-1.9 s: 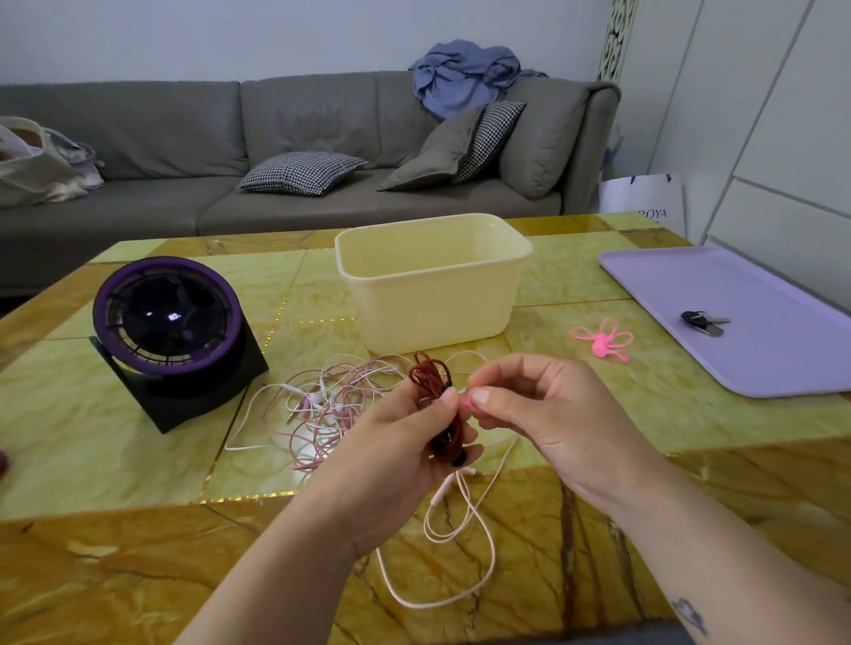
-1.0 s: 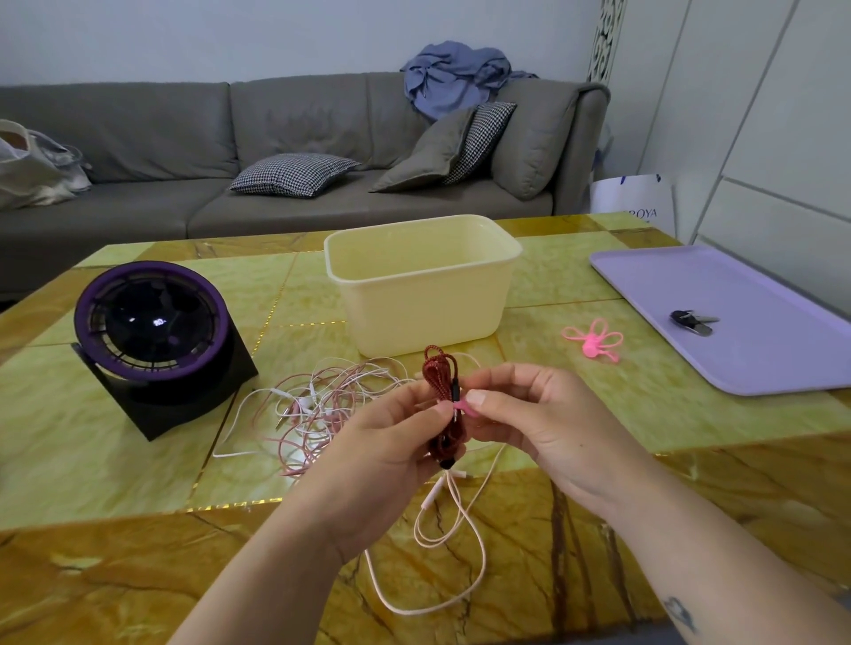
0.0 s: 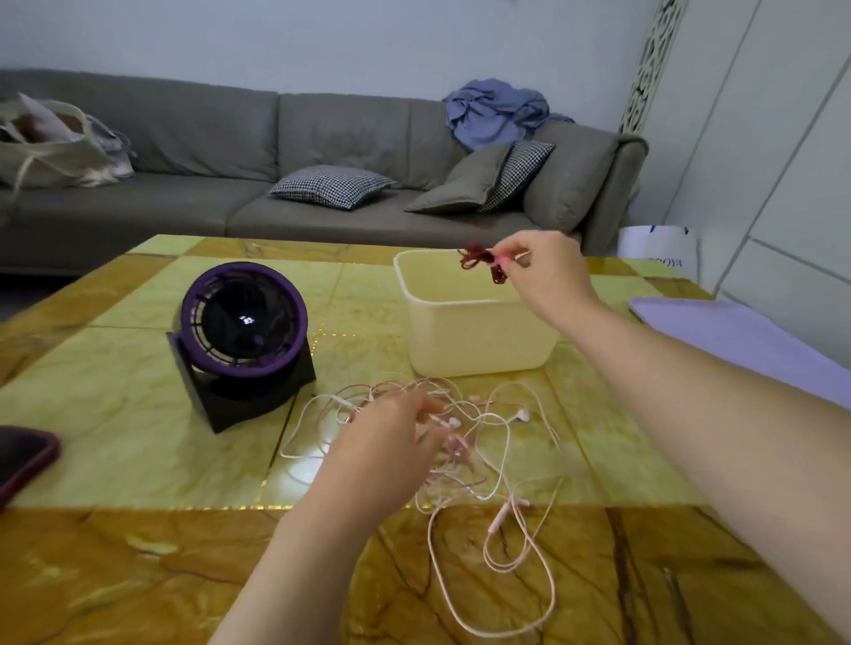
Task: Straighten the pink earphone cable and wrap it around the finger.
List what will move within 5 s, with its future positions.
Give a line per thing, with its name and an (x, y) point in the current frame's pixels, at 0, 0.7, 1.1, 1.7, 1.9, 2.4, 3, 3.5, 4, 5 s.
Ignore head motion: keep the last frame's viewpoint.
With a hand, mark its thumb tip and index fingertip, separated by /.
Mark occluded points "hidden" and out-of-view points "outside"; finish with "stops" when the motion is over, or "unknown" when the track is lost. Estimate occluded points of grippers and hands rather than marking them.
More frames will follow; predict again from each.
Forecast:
pink earphone cable: (505, 532) (497, 528) (515, 527) (523, 518) (508, 463) (488, 432) (498, 369) (459, 380) (529, 382) (564, 482)
left hand: (448, 417)/(449, 399) (455, 476)/(475, 482) (520, 526)/(500, 503) (508, 499)/(496, 491) (482, 433)/(489, 449) (463, 376)/(466, 387) (392, 343)/(397, 346) (318, 329)/(340, 363) (391, 362)/(387, 395) (389, 363)/(402, 396)
right hand: (505, 255)/(491, 253) (508, 513)/(509, 511) (511, 495)/(516, 494) (517, 517)/(514, 481) (528, 464)/(526, 466) (498, 461)/(506, 391) (616, 375)/(592, 383) (564, 418)/(572, 440) (661, 391)/(658, 399) (611, 488)/(595, 460)

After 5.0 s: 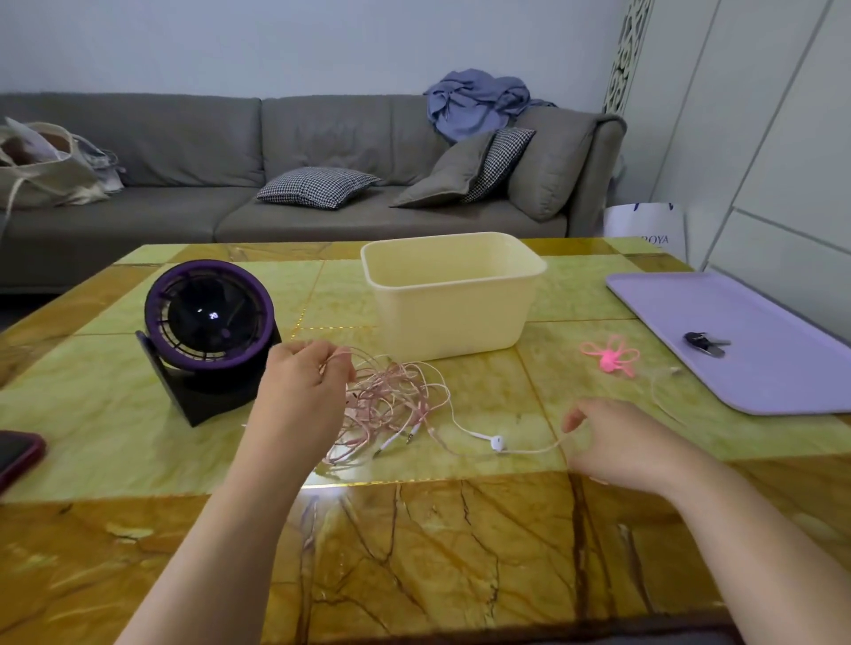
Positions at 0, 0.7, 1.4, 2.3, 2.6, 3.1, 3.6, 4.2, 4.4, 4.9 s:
pink earphone cable: (519, 450) (490, 399) (540, 413) (525, 453) (521, 446) (530, 457) (534, 460) (537, 463) (537, 466) (544, 466)
pink magnetic cable fastener: (609, 359) (609, 359) (609, 359) (609, 359) (606, 359) (570, 349) (553, 366) (585, 376) (593, 379) (653, 386)
bunch of pink cable fasteners: (609, 356) (609, 356) (609, 356) (609, 356) (601, 353) (551, 340) (519, 357) (537, 369) stops
left hand: (340, 345)/(355, 375) (408, 358)/(410, 368) (420, 462)/(423, 460) (471, 342)/(495, 348) (471, 338)/(492, 340) (509, 366)/(514, 359) (522, 365)/(521, 357) (540, 377)/(543, 376) (538, 376)/(541, 377) (542, 375)/(542, 369)
right hand: (568, 453)/(554, 429) (529, 325)/(522, 355) (564, 337)/(547, 360) (605, 376)/(601, 356) (608, 360)/(602, 358) (545, 350)/(539, 343) (520, 386)/(509, 361) (540, 387)/(532, 372) (538, 388)/(531, 370) (564, 361)/(546, 376)

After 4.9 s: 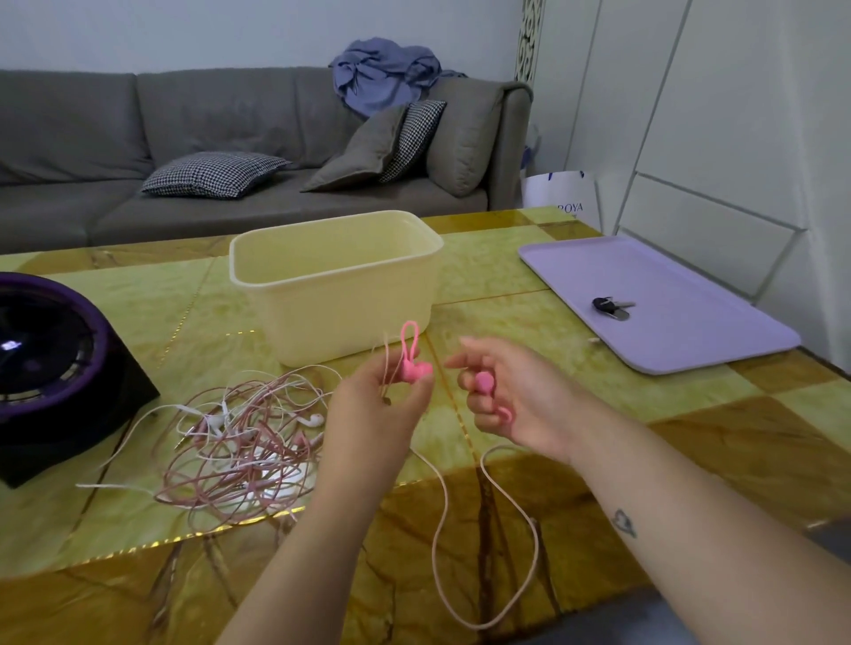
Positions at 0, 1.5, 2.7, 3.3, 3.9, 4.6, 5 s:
pink earphone cable: (439, 472) (416, 465) (397, 457) (323, 461) (268, 465) (338, 405) (261, 399)
pink magnetic cable fastener: (491, 394) (433, 389) (481, 401) hidden hidden (422, 326) hidden
bunch of pink cable fasteners: (414, 362) (460, 389) stops
left hand: (432, 369)/(431, 361) (375, 352)/(407, 384) (181, 381)/(203, 469) (240, 378)/(257, 400) (167, 333)/(198, 299) (338, 369)/(379, 417) (215, 334)/(256, 294)
right hand: (453, 350)/(438, 369) (390, 415)/(366, 326) (468, 332)/(461, 345) (322, 354)/(328, 316) (277, 453)/(286, 482) (329, 319)/(347, 343) (281, 447)/(294, 472)

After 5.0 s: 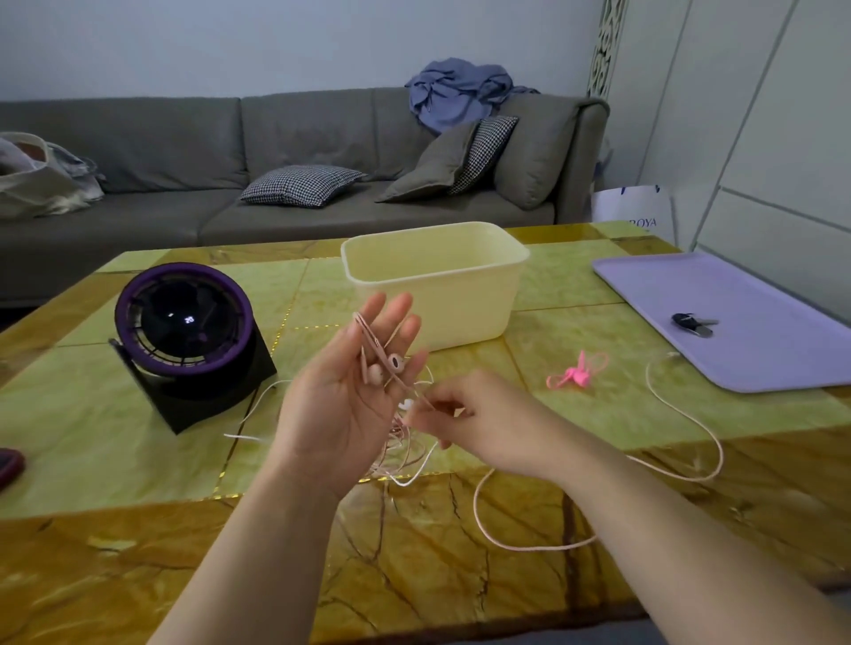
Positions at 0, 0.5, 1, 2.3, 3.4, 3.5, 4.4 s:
pink earphone cable: (394, 372) (424, 397) (449, 397) (373, 361) (431, 417) (439, 423) (436, 426)
left hand: (365, 317)/(396, 287) (419, 352)/(456, 371) (466, 352)/(503, 363) (352, 320)/(383, 300) (434, 369)/(466, 416) (450, 366)/(481, 413) (444, 363)/(461, 437)
right hand: (405, 414)/(414, 436) (416, 387)/(437, 415) (465, 337)/(471, 363) (407, 441)/(414, 458) (434, 380)/(443, 403) (447, 361)/(457, 382) (439, 395)/(453, 415)

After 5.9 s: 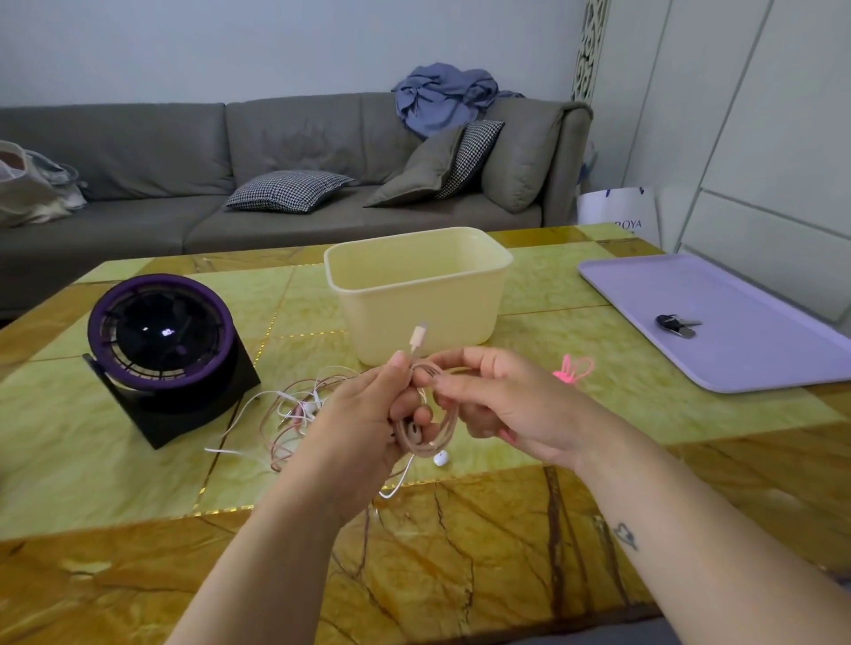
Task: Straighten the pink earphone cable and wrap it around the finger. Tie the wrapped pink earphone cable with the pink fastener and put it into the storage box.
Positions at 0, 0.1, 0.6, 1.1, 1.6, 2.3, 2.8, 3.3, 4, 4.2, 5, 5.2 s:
pink earphone cable: (425, 410) (409, 397) (430, 401) (452, 433) (463, 407) (465, 417) (461, 415) (452, 408) (405, 394) (409, 382) (403, 377) (394, 375)
pink magnetic cable fastener: (511, 434) (506, 454) (506, 443) (498, 440) (516, 431) (505, 404) (497, 386) (495, 382) (468, 403) (463, 407) (434, 389) (436, 384)
left hand: (406, 350)/(435, 379) (383, 342)/(410, 369) (405, 360)/(428, 397) (448, 391)/(446, 440) (444, 416)/(439, 413) (493, 443)/(448, 456) (482, 429)/(461, 453) (454, 397)/(482, 438) (412, 386)/(434, 414) (410, 375)/(436, 407) (405, 375)/(442, 380) (399, 373)/(442, 381)
right hand: (431, 387)/(414, 379) (423, 419)/(409, 406) (437, 405)/(435, 394) (438, 390)/(431, 391) (458, 377)/(449, 385) (456, 381)/(454, 391) (456, 379)/(454, 399) (453, 370)/(448, 384) (451, 399)/(420, 370) (449, 395)/(444, 369) (425, 388)/(425, 378) (427, 387)/(429, 375)

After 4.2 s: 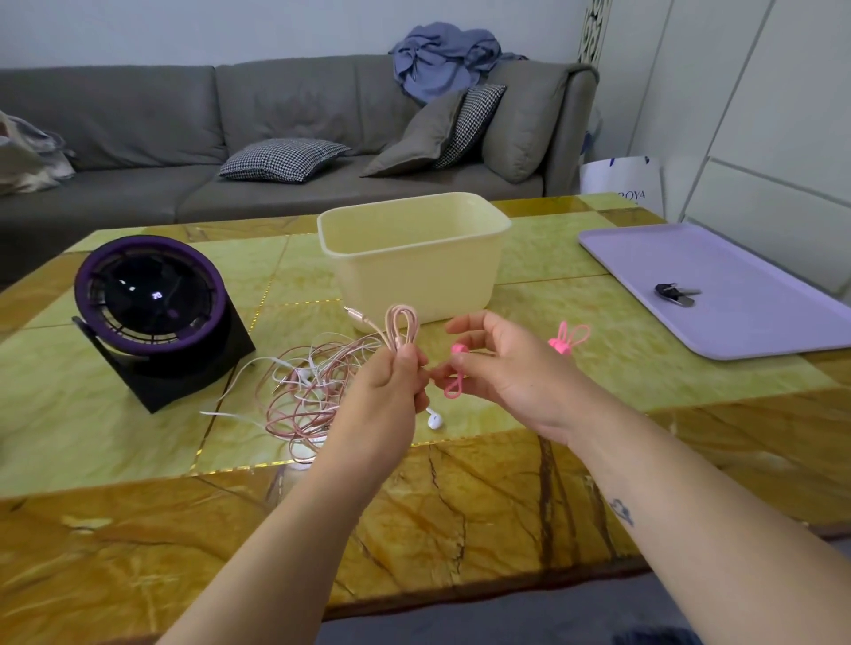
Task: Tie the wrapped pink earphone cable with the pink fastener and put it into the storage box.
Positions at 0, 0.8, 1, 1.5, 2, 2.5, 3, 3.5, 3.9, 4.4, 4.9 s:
pink earphone cable: (402, 343) (396, 338) (386, 336) (343, 319) (373, 336) (414, 433) (402, 364) (427, 372) (476, 407) (482, 443) (423, 380)
pink magnetic cable fastener: (456, 368) (426, 350) (429, 345) (378, 329) (427, 348) (394, 377) (397, 349) (409, 354) (456, 386) (463, 407) (436, 361)
left hand: (403, 336)/(429, 368) (398, 336)/(436, 341) (391, 334)/(436, 343) (347, 313)/(388, 329) (377, 323)/(416, 347) (422, 407)/(438, 424) (398, 351)/(413, 364) (423, 352)/(444, 382) (473, 393)/(483, 434) (485, 425)/(461, 435) (430, 360)/(437, 365)
right hand: (443, 357)/(438, 331) (418, 348)/(418, 339) (419, 347)/(422, 335) (444, 369)/(436, 357) (419, 359)/(412, 361) (409, 365)/(419, 410) (423, 347)/(415, 345) (444, 391)/(439, 390) (465, 417)/(454, 411) (460, 408)/(461, 398) (426, 363)/(420, 356)

